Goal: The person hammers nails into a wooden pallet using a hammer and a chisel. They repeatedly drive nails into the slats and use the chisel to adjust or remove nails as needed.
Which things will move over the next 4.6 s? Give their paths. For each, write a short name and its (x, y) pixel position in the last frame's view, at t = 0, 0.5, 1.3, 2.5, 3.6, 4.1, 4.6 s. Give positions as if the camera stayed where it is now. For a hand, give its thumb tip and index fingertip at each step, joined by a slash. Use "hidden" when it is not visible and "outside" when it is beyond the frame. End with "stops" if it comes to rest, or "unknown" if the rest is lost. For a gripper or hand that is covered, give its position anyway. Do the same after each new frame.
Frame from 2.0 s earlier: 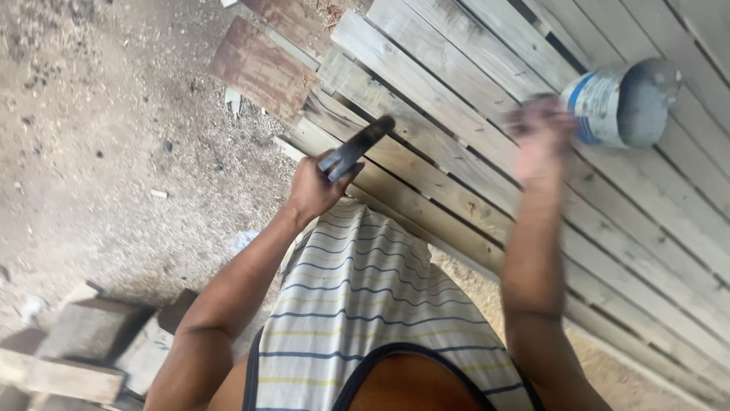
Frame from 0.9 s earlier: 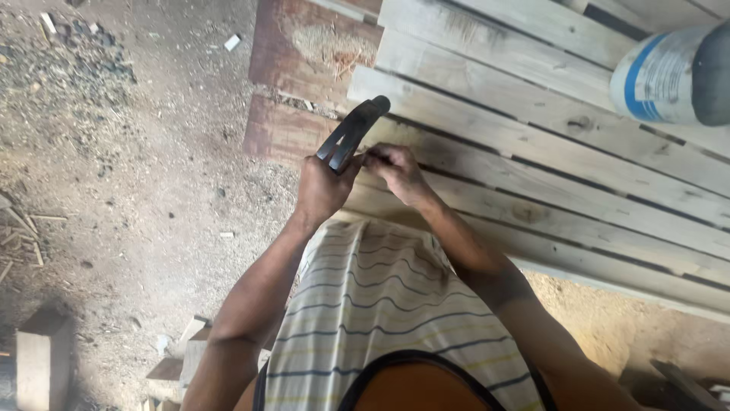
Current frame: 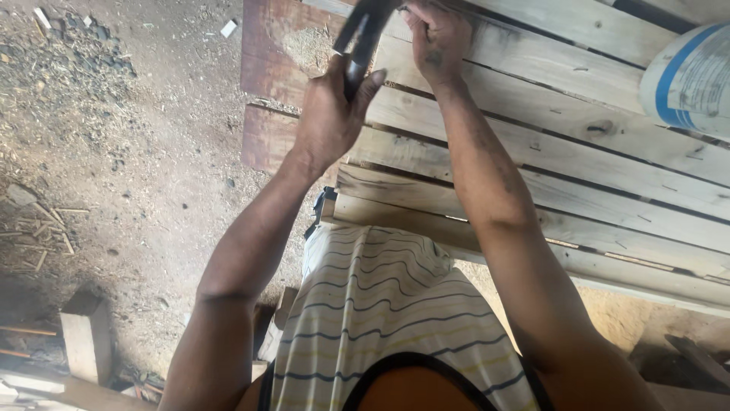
claw hammer: (360, 43) (384, 43) (340, 133) (372, 96) (308, 168) (325, 169) (347, 148)
left hand: (377, 73)/(357, 69) (398, 57)/(384, 57) (355, 159)/(346, 166) (387, 124)/(364, 127) (336, 192)/(334, 201) (346, 189)/(337, 199) (360, 170)/(343, 175)
right hand: (412, 3)/(411, 2) outside/(422, 4) (363, 154)/(354, 162) (406, 63)/(405, 71) (347, 193)/(344, 191) (377, 118)/(376, 119) (379, 110)/(375, 110)

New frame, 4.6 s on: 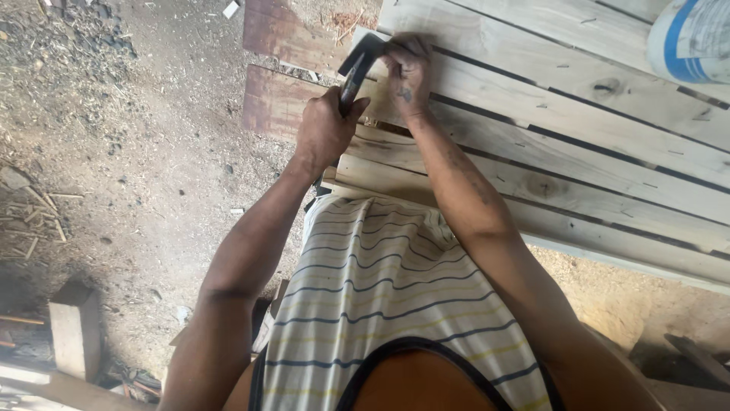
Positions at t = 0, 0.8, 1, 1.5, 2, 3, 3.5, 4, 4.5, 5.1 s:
claw hammer: (355, 75) (350, 149) (352, 152) (355, 148) (320, 131) (368, 118) (342, 138) (343, 152) (349, 149) (302, 141)
left hand: (368, 98)/(349, 107) (352, 162)/(339, 150) (347, 172)/(338, 159) (350, 171)/(339, 163) (343, 147)/(332, 156) (376, 139)/(356, 135) (352, 148)/(337, 148) (338, 170)/(329, 160) (345, 170)/(333, 161) (322, 162)/(316, 170)
right hand: (384, 53)/(381, 51) outside outside outside (546, 27)/(549, 25) (383, 87)/(382, 83) (492, 34)/(495, 19) outside outside (439, 94)/(440, 86)

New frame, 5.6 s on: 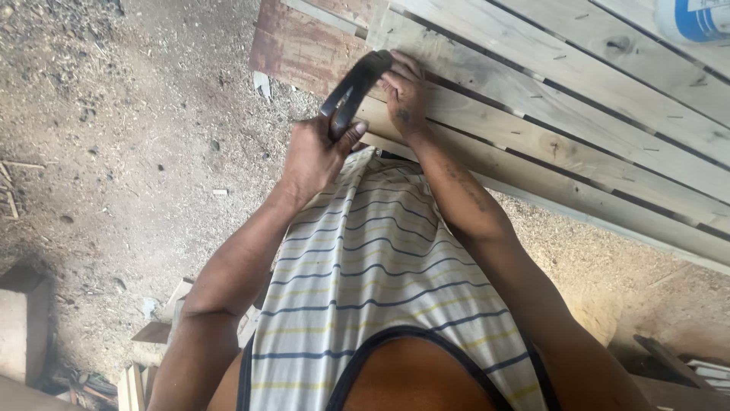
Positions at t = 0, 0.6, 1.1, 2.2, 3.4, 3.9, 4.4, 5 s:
claw hammer: (351, 97) (345, 88) (284, 122) (396, 184) (408, 169) (406, 151) (448, 138) (460, 126)
green-handled chisel: hidden hidden hidden hidden hidden outside (496, 341) (588, 235)
white and blue plastic tub: (696, 18) outside outside (406, 5) hidden hidden hidden hidden
left hand: (359, 128)/(342, 144) (358, 112)/(338, 114) (314, 135)/(304, 152) (424, 222)/(408, 216) (425, 199)/(414, 184) (422, 180)/(409, 168) (460, 172)/(444, 167) (490, 145)/(475, 130)
right hand: (384, 79)/(376, 71) (381, 61)/(376, 47) outside (388, 321)/(383, 322) (504, 348)/(504, 356) (548, 316)/(549, 320) (544, 300)/(544, 299) (598, 262)/(610, 257)

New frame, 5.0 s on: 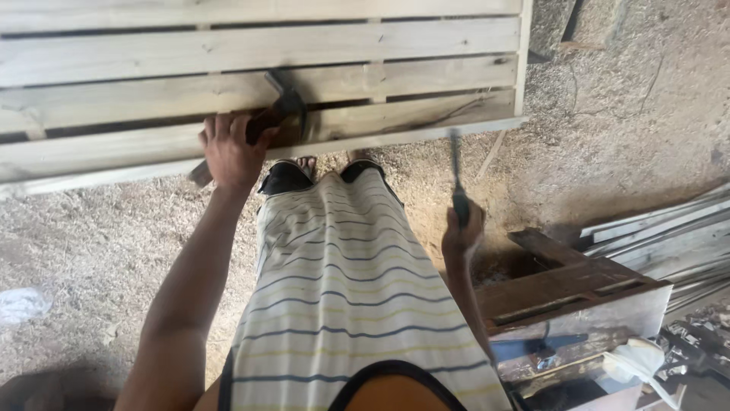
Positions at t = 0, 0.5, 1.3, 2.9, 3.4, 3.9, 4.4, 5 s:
claw hammer: (262, 123) (239, 111) (264, 153) (264, 153) (264, 153) (277, 130) (280, 137) (279, 146)
green-handled chisel: (459, 188) (400, 77) (426, 113) (426, 113) (451, 109) (422, 117) (481, 75) outside
left hand: (274, 126)/(246, 115) (241, 85)/(226, 95) outside outside (317, 37)/(299, 21) (304, 115)/(280, 111) (304, 119)/(276, 112) (302, 115)/(271, 108)
right hand: (451, 207)/(461, 198) (431, 73)/(433, 59) outside outside (506, 67)/(513, 75) (487, 103)/(465, 116) (543, 39)/(529, 41) outside

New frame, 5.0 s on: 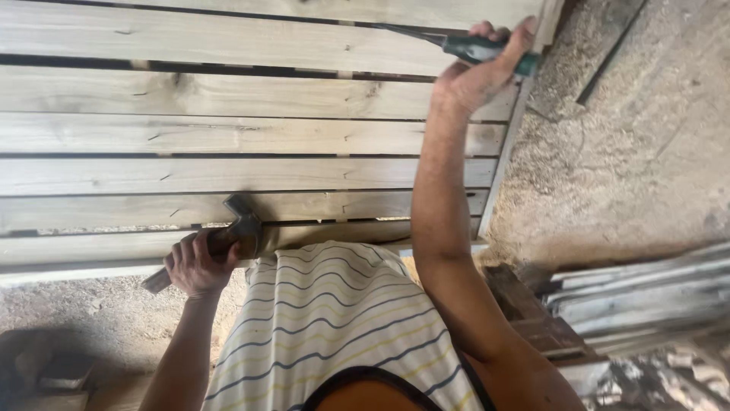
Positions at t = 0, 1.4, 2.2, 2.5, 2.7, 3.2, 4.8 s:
claw hammer: (221, 240) (207, 247) (316, 42) (312, 53) (259, 79) (290, 139) (275, 98)
green-handled chisel: (459, 46) (420, 53) (441, 25) (433, 20) outside (457, 91) (492, 57)
left hand: (238, 244)/(205, 232) (209, 247)/(188, 233) (325, 86)/(317, 97) (322, 94)/(307, 111) (310, 105)/(307, 109) (303, 161)/(289, 176) (290, 112)/(274, 121)
right hand: (526, 37)/(515, 31) (401, 9)/(409, 20) (408, 1)/(418, 12) (403, 2)/(409, 14) outside/(417, 3) (496, 82)/(494, 92) (518, 46)/(519, 50)

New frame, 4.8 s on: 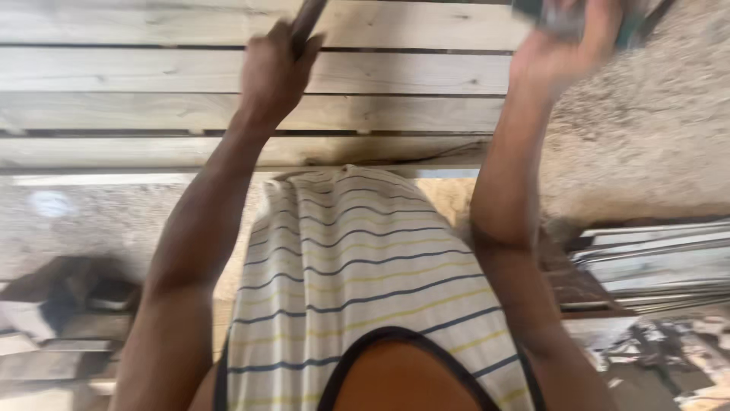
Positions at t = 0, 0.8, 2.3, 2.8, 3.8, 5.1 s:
claw hammer: (306, 21) (279, 107) (277, 145) (279, 151) (353, 57) (359, 74)
green-handled chisel: (561, 16) (518, 147) outside (480, 18) (486, 37) (464, 38)
left hand: (321, 39)/(300, 46) (287, 138)/(271, 154) (282, 170)/(268, 179) (280, 175)/(266, 180) (353, 98)/(341, 97) (371, 85)/(362, 72)
right hand: (603, 3)/(603, 8) (571, 161)/(563, 163) outside (478, 14)/(481, 23) (459, 35)/(472, 40) (437, 59)/(453, 63)

